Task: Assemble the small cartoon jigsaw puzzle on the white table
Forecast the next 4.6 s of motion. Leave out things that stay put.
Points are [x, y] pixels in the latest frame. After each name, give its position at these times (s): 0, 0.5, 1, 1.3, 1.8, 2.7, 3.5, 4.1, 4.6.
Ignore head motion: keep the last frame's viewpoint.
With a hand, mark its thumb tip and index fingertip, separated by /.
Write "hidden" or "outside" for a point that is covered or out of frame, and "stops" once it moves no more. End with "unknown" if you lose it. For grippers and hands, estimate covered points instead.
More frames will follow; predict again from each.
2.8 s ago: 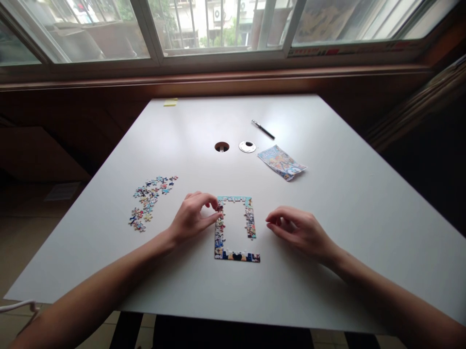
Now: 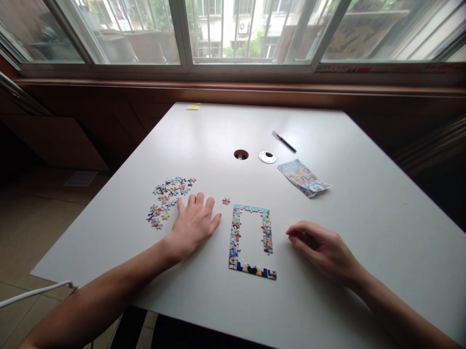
multicolored jigsaw edge piece: hidden hidden hidden [201, 197] [258, 245] [271, 256] stops
left hand: [220, 213]/[212, 209] [194, 204]/[204, 205] [194, 202]/[200, 207] [196, 202]/[200, 204] [264, 247]/[262, 244] [262, 263]/[275, 258] [263, 263]/[276, 261] [243, 224]/[247, 223] [227, 203]/[229, 200]
right hand: [292, 238]/[289, 236] [293, 238]/[289, 237] [293, 238]/[289, 238] [293, 238]/[289, 238] [282, 258]/[282, 254] [282, 262]/[280, 260] [278, 260]/[275, 258] [281, 262]/[277, 261] [284, 260]/[279, 255]

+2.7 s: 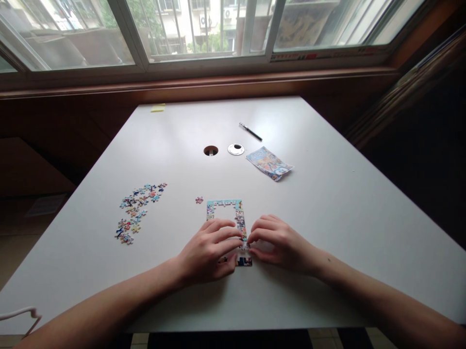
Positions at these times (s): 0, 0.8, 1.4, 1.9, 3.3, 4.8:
pink jigsaw piece: [199, 200] [199, 200] [197, 200] [196, 200] [243, 246] [245, 251]
left hand: [235, 254]/[246, 246] [236, 253]/[247, 248] [213, 220]/[218, 218] [198, 202]/[200, 199] [237, 247]/[240, 238] [234, 263]/[242, 258]

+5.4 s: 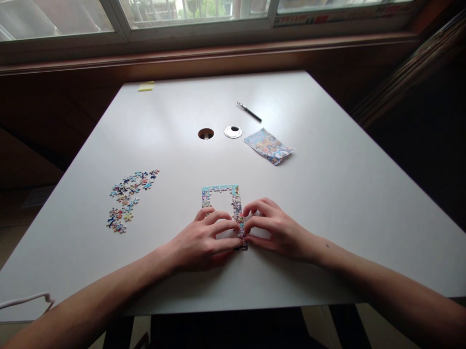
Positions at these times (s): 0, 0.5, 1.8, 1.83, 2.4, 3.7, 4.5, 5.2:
left hand: [231, 249]/[245, 243] [233, 247]/[246, 242] [211, 255]/[218, 198] [211, 254]/[217, 197] [209, 253]/[213, 192] [207, 252]/[212, 190] [206, 240]/[209, 186] [148, 211]/[117, 185]
right hand: [249, 237]/[245, 235] [252, 238]/[250, 239] [242, 249]/[243, 220] [242, 248]/[242, 218] [243, 239]/[240, 208] [243, 239]/[242, 208] [246, 225]/[246, 203] [253, 218]/[249, 198]

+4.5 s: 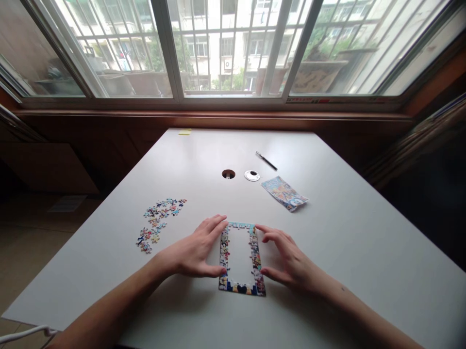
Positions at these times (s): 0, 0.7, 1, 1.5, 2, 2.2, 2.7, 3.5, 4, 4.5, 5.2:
pile of loose jigsaw pieces: [157, 219] [161, 216] [176, 207] [211, 206] [207, 207] [211, 206] [213, 204] [214, 202] [214, 203] [209, 203] [209, 203]
left hand: [225, 275]/[232, 222] [172, 236]/[153, 207] [188, 217]/[185, 195] [216, 207]/[218, 193] [202, 238]/[207, 194] [217, 225]/[216, 189] [209, 216]/[217, 203] [211, 207]/[214, 209] [212, 213]/[215, 212] [197, 194]/[202, 196] [193, 191]/[199, 191]
right hand: [263, 268]/[264, 244] [270, 262]/[267, 240] [269, 262]/[266, 240] [269, 262]/[266, 241] [261, 236]/[258, 222] [257, 228]/[255, 217] [263, 225]/[260, 218] [263, 227]/[260, 219] [264, 227]/[260, 219] [264, 228]/[260, 219] [268, 223]/[279, 231]

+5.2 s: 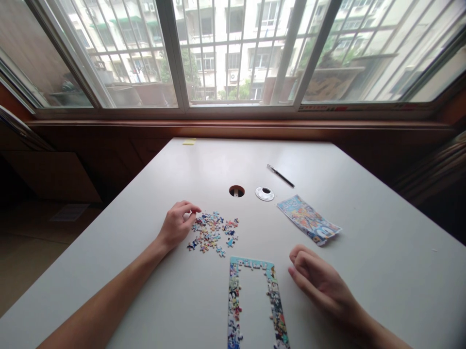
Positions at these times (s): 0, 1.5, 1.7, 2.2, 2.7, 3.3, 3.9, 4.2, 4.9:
light blue patterned jigsaw piece: hidden [235, 272] [233, 278] [237, 284] [238, 286] [248, 249] [243, 271] [237, 266] [247, 261]
left hand: [194, 213]/[201, 214] [233, 276]/[235, 277] [232, 280]/[234, 274] [232, 285]/[237, 288] [233, 286]/[239, 280] [226, 264]/[230, 254] [238, 278]/[245, 269] [233, 265]/[237, 261] [220, 252]/[226, 252]
right hand: [292, 267]/[309, 281] [275, 288]/[275, 283] [243, 293]/[235, 289] [250, 291]/[242, 292] [248, 286]/[245, 290] [256, 252]/[256, 253] [252, 274]/[248, 271] [251, 283]/[252, 272] [258, 260]/[255, 262]

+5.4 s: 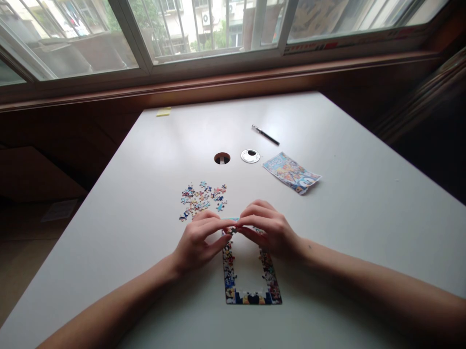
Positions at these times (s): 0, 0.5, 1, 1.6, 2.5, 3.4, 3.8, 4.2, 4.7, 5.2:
light blue patterned jigsaw piece: [234, 229] [233, 232] [233, 232] [238, 226] [242, 209] hidden hidden hidden hidden hidden
left hand: [229, 236]/[237, 223] [229, 237]/[222, 230] [230, 240]/[223, 232] [217, 228]/[224, 229] [222, 241]/[227, 238] [217, 222]/[226, 213] [206, 212]/[213, 208] [187, 204]/[194, 205] [196, 213]/[202, 206] [188, 195]/[192, 195]
right hand: [241, 229]/[237, 228] [240, 234]/[239, 232] [241, 231]/[239, 231] [246, 225]/[245, 225] [249, 212]/[250, 214] [251, 208]/[245, 206] [252, 207]/[246, 205] [254, 204]/[250, 202] [256, 202]/[254, 200] [255, 202]/[254, 200]

